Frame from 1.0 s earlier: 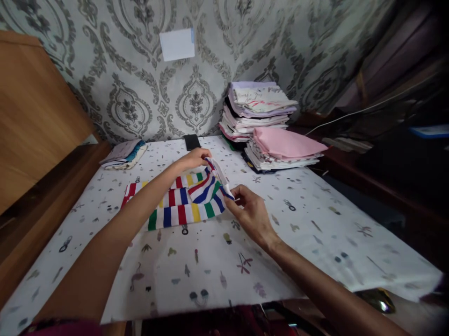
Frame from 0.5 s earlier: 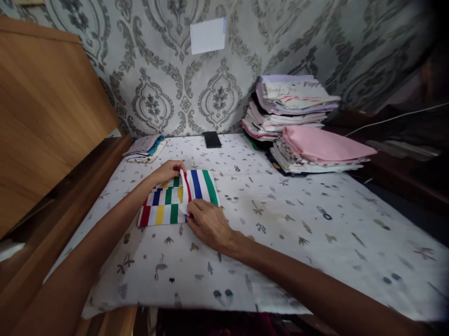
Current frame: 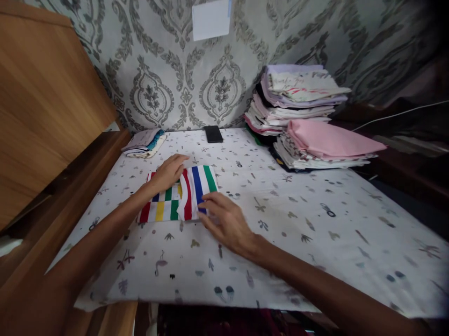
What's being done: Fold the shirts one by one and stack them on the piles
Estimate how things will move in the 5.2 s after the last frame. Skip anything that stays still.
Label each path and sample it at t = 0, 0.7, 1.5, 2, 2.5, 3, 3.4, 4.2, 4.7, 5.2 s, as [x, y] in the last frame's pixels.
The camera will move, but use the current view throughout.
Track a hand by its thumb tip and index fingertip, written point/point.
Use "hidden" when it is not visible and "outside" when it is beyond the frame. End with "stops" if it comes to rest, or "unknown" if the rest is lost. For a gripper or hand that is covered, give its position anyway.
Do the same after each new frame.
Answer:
multicolor striped shirt: [181, 196] [183, 196] [217, 196] [194, 193] [189, 207] [193, 204] stops
left hand: [183, 168]/[191, 161] [220, 179]/[219, 167] [228, 162]/[230, 157] [176, 175]/[179, 173] [177, 184]/[187, 182] [197, 216]/[201, 204] [174, 178]/[171, 179] [177, 180]/[174, 177] [180, 242]/[184, 244] [173, 251]/[188, 236]
right hand: [198, 212]/[198, 210] [215, 206]/[224, 210] [259, 198]/[269, 199] [191, 225]/[182, 226] [191, 192]/[185, 192] [185, 185]/[180, 182] [179, 191]/[181, 178] unknown

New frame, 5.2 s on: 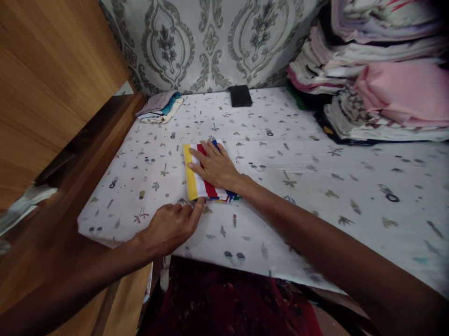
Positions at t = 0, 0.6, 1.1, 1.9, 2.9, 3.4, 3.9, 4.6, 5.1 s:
multicolor striped shirt: [208, 174] [208, 174] [208, 175] [210, 175] [216, 176] [304, 146] outside outside [433, 80]
left hand: [186, 214]/[202, 202] [183, 214]/[198, 201] [182, 216]/[191, 206] [191, 198]/[192, 205] [217, 152]/[215, 149] [277, 138]/[265, 131] [347, 159]/[300, 158] [287, 170]/[262, 174] [295, 168]/[271, 177]
right hand: [186, 163]/[190, 149] [186, 164]/[190, 149] [184, 168]/[190, 150] [186, 167]/[190, 150] [228, 184]/[237, 178] [408, 142]/[338, 140] outside outside [406, 74]/[410, 66]

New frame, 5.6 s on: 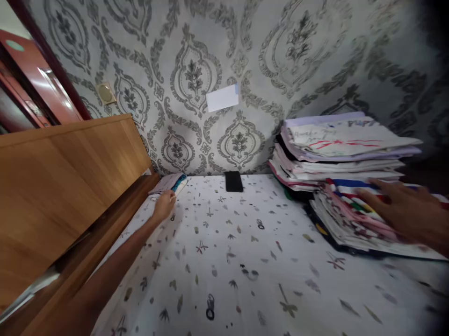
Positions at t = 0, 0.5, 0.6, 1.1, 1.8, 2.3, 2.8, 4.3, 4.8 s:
gray printed T-shirt: [166, 183] [168, 175] [172, 178] [195, 233] [199, 228] [193, 231] [226, 241] [231, 274] [226, 252]
left hand: [176, 200]/[177, 200] [161, 178]/[164, 178] [171, 184]/[173, 184] [167, 228]/[169, 230] [169, 243]/[173, 241] [171, 242]/[178, 239] [178, 243]/[185, 241] [191, 226]/[198, 225] [172, 202]/[168, 203]

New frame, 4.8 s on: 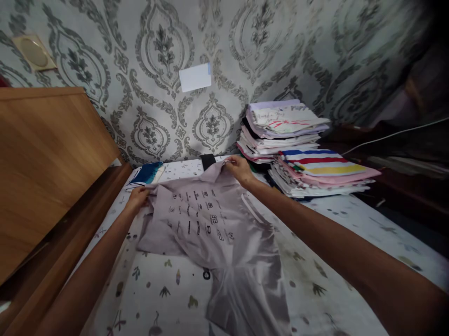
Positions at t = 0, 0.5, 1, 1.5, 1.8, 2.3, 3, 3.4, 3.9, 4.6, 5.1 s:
gray printed T-shirt: [210, 224] [206, 227] [197, 239] [201, 274] [200, 280] [201, 254] [201, 246] [208, 249] [207, 256] stops
left hand: [153, 189]/[149, 190] [166, 233]/[168, 230] [119, 317]/[119, 325] [108, 329]/[113, 327] [127, 311]/[125, 312] [161, 214]/[160, 204] [148, 195]/[149, 197] [213, 211]/[216, 202] [232, 225]/[229, 207] [277, 292]/[277, 267] [191, 278]/[194, 253]
right hand: [224, 164]/[222, 163] [223, 215]/[218, 210] [253, 328]/outside outside outside [220, 198]/[212, 194] [225, 177]/[226, 174] [229, 183]/[228, 177] [238, 191]/[231, 185] [292, 306]/[276, 280] outside

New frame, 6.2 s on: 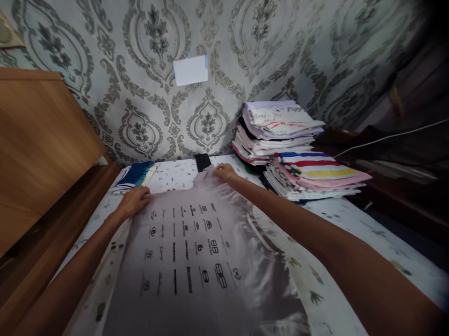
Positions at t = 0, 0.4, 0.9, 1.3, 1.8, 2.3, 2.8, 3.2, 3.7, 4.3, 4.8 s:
gray printed T-shirt: [200, 254] [200, 271] [201, 280] [200, 281] [203, 283] [204, 289] [205, 280] [206, 280] [204, 277] [207, 278] [208, 272]
left hand: [149, 198]/[149, 197] [140, 211]/[142, 213] [135, 224]/[139, 224] [131, 227]/[136, 224] [127, 234]/[135, 233] [168, 237]/[177, 227] [192, 251]/[200, 256] [207, 234]/[209, 225] [148, 227]/[142, 210] [203, 213]/[209, 214] [234, 206]/[241, 201]

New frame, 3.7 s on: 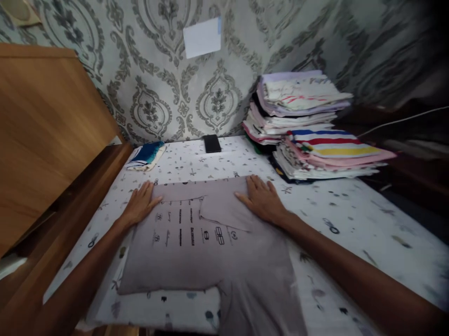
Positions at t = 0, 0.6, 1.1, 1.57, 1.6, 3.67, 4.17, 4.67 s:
gray printed T-shirt: [207, 238] [209, 237] [210, 233] [210, 236] [210, 235] [198, 216] [200, 218] [202, 215]
left hand: [160, 196]/[154, 184] [208, 184]/[214, 186] [239, 181]/[247, 177] [219, 196]/[220, 184] [213, 199]/[214, 187] unknown
right hand: [236, 192]/[245, 178] [247, 193]/[244, 193] [249, 192]/[245, 190] [248, 193]/[244, 184] [248, 194]/[244, 184] [278, 216]/[274, 211] [293, 250]/[286, 251] [295, 251]/[292, 252]

